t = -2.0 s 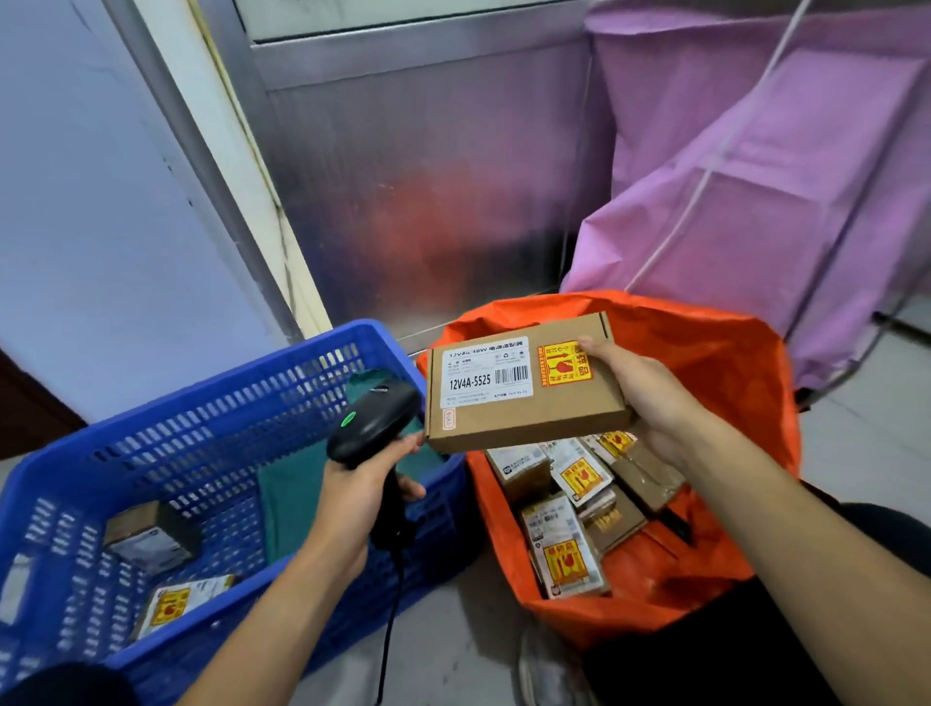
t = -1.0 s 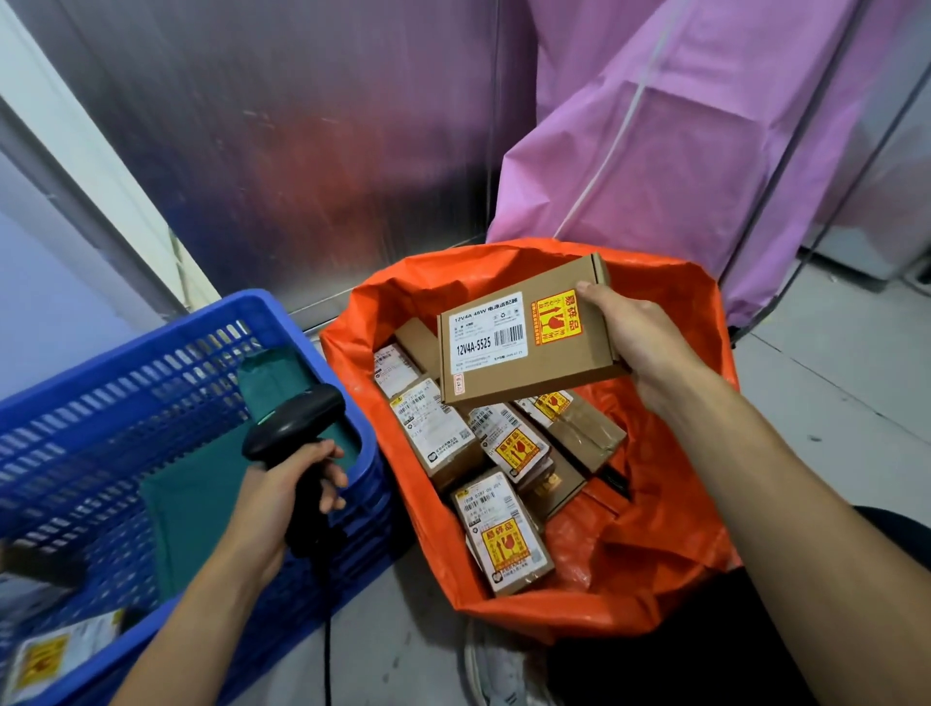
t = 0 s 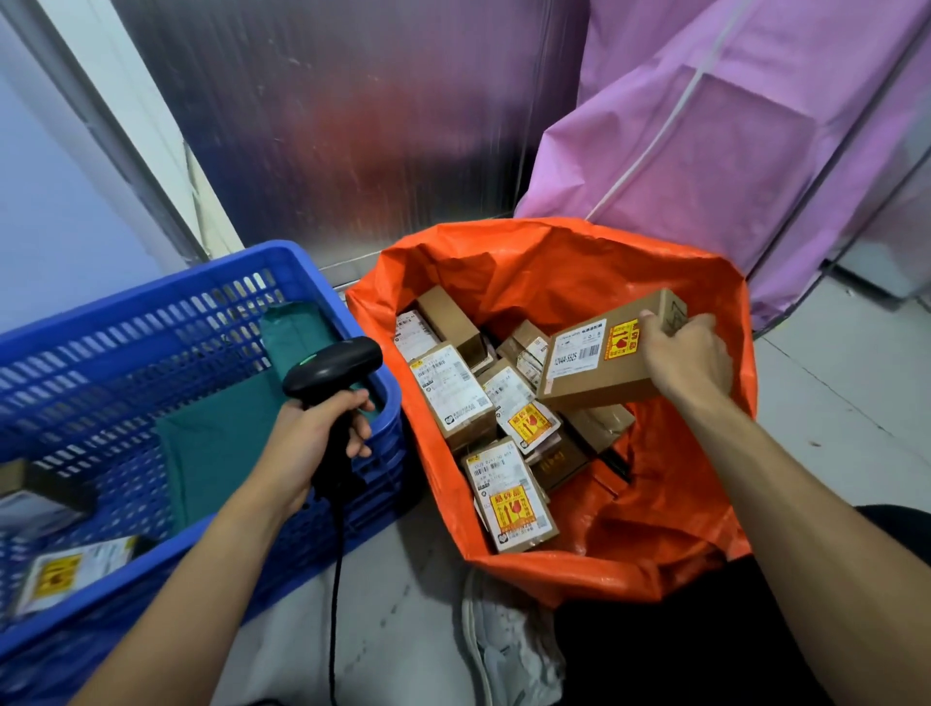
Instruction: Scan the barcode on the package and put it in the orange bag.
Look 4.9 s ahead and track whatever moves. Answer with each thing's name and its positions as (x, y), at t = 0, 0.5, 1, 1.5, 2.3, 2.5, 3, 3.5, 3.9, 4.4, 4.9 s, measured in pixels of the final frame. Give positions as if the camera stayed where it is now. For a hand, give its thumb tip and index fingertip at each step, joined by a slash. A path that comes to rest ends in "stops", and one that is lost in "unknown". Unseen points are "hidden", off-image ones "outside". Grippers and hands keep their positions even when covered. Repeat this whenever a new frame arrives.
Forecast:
black barcode scanner: (333, 392) (333, 396) (363, 403) (391, 394) outside outside outside outside outside outside outside
flat cardboard box labeled 12V4A-5525: (607, 351) (609, 342) (580, 377) (575, 399) (323, 482) stops
left hand: (362, 394)/(369, 409) (362, 399)/(369, 417) (395, 409)/(399, 422) (424, 408)/(425, 420) outside outside outside outside outside outside outside
right hand: (652, 310)/(689, 329) (656, 343)/(678, 366) (608, 383)/(626, 392) (572, 371)/(568, 370) (252, 332)/(280, 342) (136, 341)/(168, 348) outside/(12, 444) (72, 505)/(108, 490) (45, 558)/(77, 526) (95, 576)/(36, 563) (109, 610)/(83, 537)

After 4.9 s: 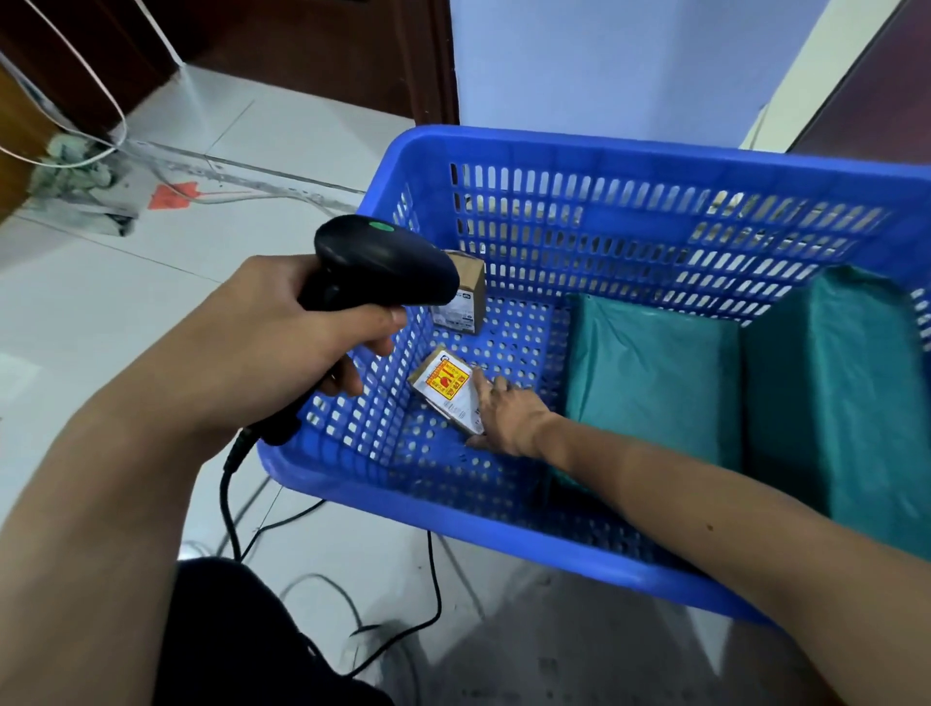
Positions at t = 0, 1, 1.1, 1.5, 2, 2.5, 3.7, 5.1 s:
black barcode scanner: (364, 288) (482, 174) (483, 188) (704, 389) (840, 520) (865, 542) (899, 515) outside
cardboard box with yellow fragile stickers: (455, 390) (656, 250) (799, 229) outside outside outside outside outside
left hand: (391, 308)/(385, 320) (553, 198)/(517, 226) (553, 246)/(528, 266) (814, 409)/(752, 428) outside/(899, 540) outside outside outside
right hand: (468, 443)/(479, 362) (731, 350)/(762, 157) (878, 355)/outside unknown

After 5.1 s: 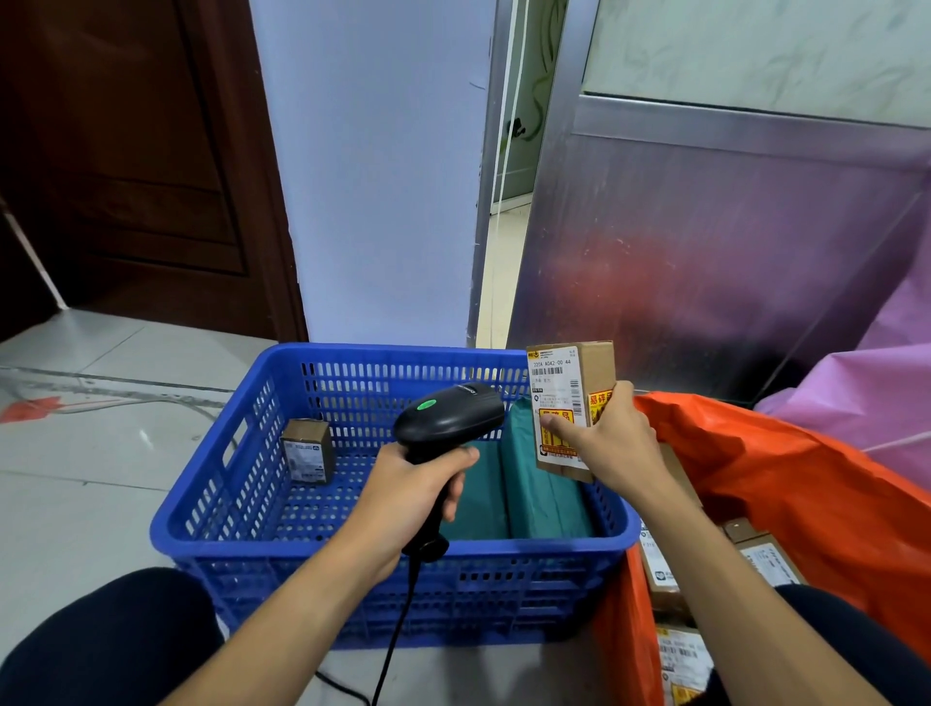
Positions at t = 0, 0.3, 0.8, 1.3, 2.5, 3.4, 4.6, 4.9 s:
black barcode scanner: (441, 438) (442, 437) (442, 438) (435, 435) (574, 473) (573, 475) (598, 491) (621, 492)
cardboard box with yellow fragile stickers: (570, 408) (570, 408) (570, 410) (555, 403) (915, 472) (796, 548) (751, 562) (747, 560)
left hand: (474, 452)/(464, 474) (473, 454)/(462, 477) (474, 455)/(462, 478) (469, 442)/(462, 457) (616, 491)/(598, 491) (605, 489)/(601, 492) (630, 507)/(622, 509) (660, 517)/(647, 515)
right hand: (545, 416)/(594, 401) (545, 416)/(593, 401) (544, 417)/(590, 401) (540, 401)/(544, 387) (881, 478)/(897, 474) (812, 528)/(832, 551) (803, 597)/(785, 589) (786, 592)/(783, 590)

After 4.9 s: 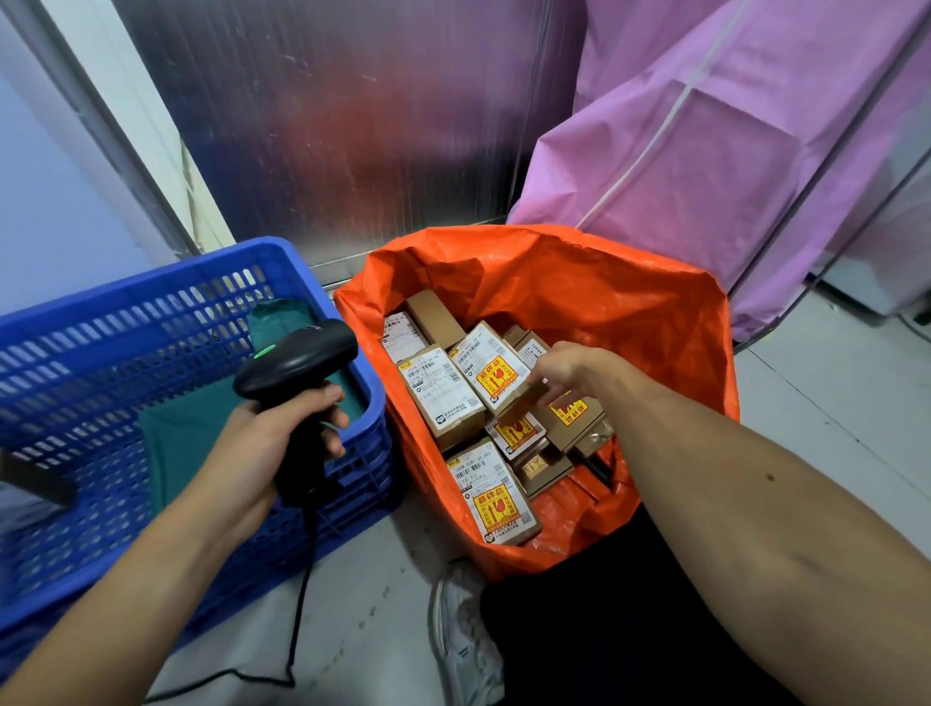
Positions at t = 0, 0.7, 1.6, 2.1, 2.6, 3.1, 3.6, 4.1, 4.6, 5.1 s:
black barcode scanner: (298, 387) (276, 360) outside outside outside outside outside outside outside outside
cardboard box with yellow fragile stickers: (495, 371) (489, 371) (389, 419) stops
cardboard box with white label and handwriting: (32, 492) (32, 492) (32, 492) (32, 492) (32, 492) (32, 492) (38, 490) (44, 477) outside (17, 371)
left hand: (348, 393)/(344, 394) (318, 364)/(322, 371) outside outside outside outside outside outside outside outside
right hand: (531, 381)/(529, 381) (508, 369)/(519, 348) (205, 324)/(219, 320) outside outside outside outside (7, 493)/(6, 428) outside (66, 365)/outside

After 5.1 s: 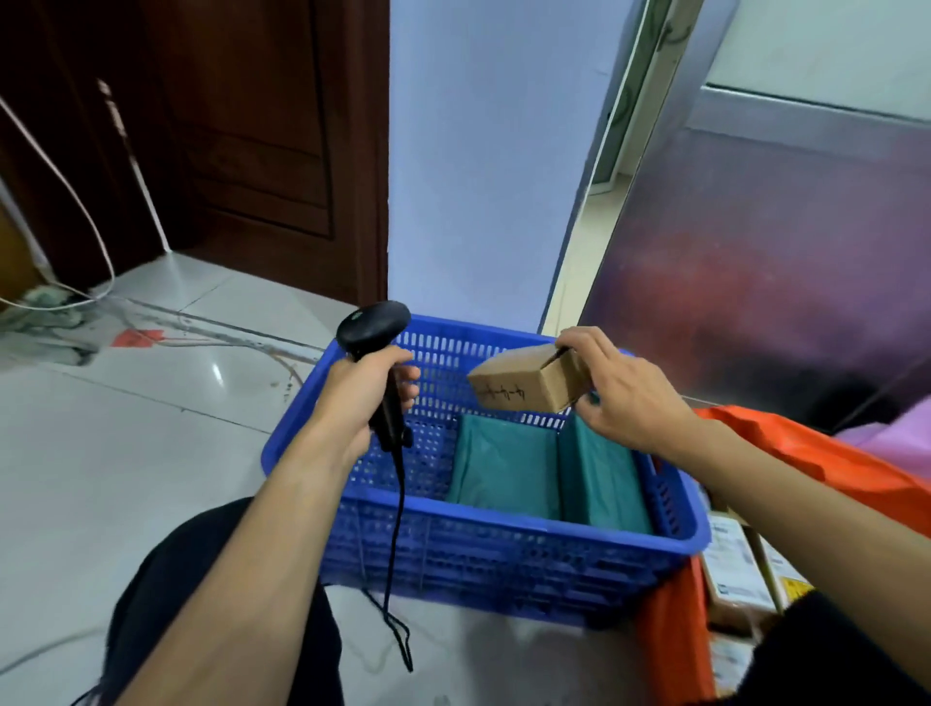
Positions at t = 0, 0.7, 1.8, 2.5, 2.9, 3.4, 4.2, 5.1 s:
black barcode scanner: (375, 346) (405, 365) (451, 383) (469, 372) (474, 380) (505, 404) (519, 419) (542, 412)
cardboard box with white label and handwriting: (529, 378) (560, 376) (544, 390) (543, 443) (568, 435) (649, 396) (640, 397) (614, 418)
left hand: (407, 356)/(409, 362) (436, 369)/(435, 373) (481, 367)/(495, 379) (503, 372)/(503, 380) (507, 396)/(507, 392) (536, 437)/(527, 438) (564, 443)/(551, 451) (576, 417)/(575, 417)
right hand: (583, 398)/(560, 345) (606, 408)/(598, 408) (577, 460)/(563, 430) (570, 455)/(559, 429) (562, 457)/(574, 422) (623, 408)/(666, 396) (621, 414)/(664, 393) (620, 424)/(633, 414)

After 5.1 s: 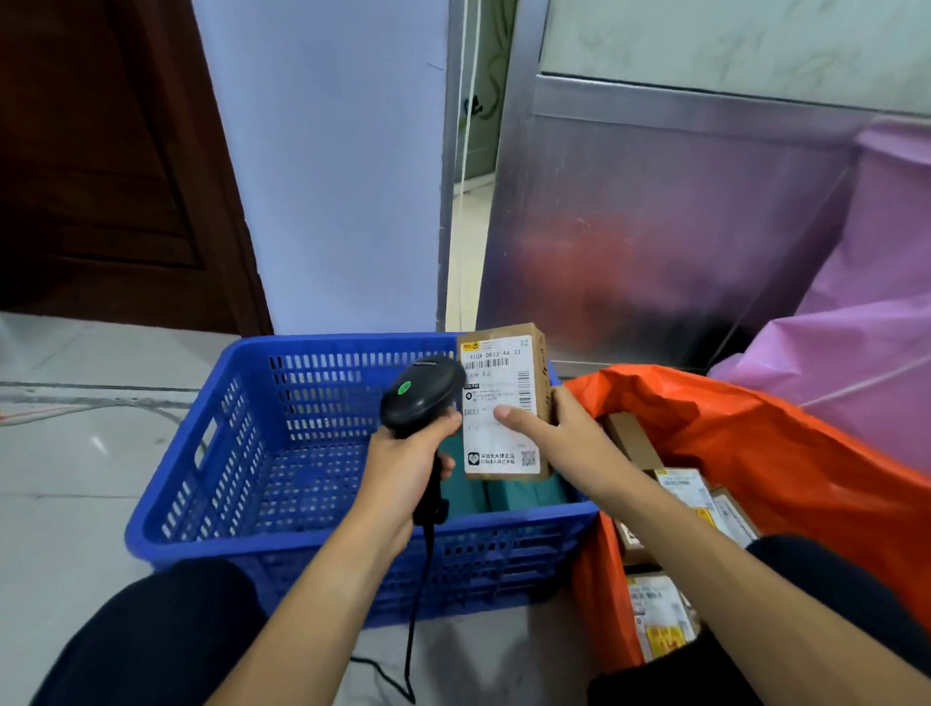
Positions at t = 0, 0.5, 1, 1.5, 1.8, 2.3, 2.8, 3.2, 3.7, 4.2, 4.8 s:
black barcode scanner: (423, 415) (544, 467) (626, 520) (717, 562) (714, 562) (585, 487) (450, 389) (373, 373) (361, 397) stops
cardboard box with white label and handwriting: (505, 403) (619, 483) (739, 516) (759, 659) (738, 664) (747, 684) stops
green plastic-wrapped package: (524, 488) (524, 488) (524, 488) (524, 488) (524, 488) (524, 488) (524, 488) (524, 488) (438, 404) (436, 404) (393, 364)
left hand: (457, 412)/(457, 413) (581, 479)/(583, 476) (667, 550)/(659, 548) (756, 597)/(743, 595) (752, 597)/(739, 594) (616, 511)/(617, 512) (483, 403)/(483, 403) (406, 381)/(409, 385) (391, 409)/(392, 412) stops
right hand: (497, 410)/(514, 397) (648, 469)/(642, 460) (796, 523)/(840, 517) (804, 600)/(839, 610) (803, 612)/(813, 620) (740, 544)/(751, 524) (630, 454)/(627, 455) (519, 471)/(535, 452) (504, 487)/(543, 455) (490, 489)/(547, 446) (494, 436)/(543, 396)

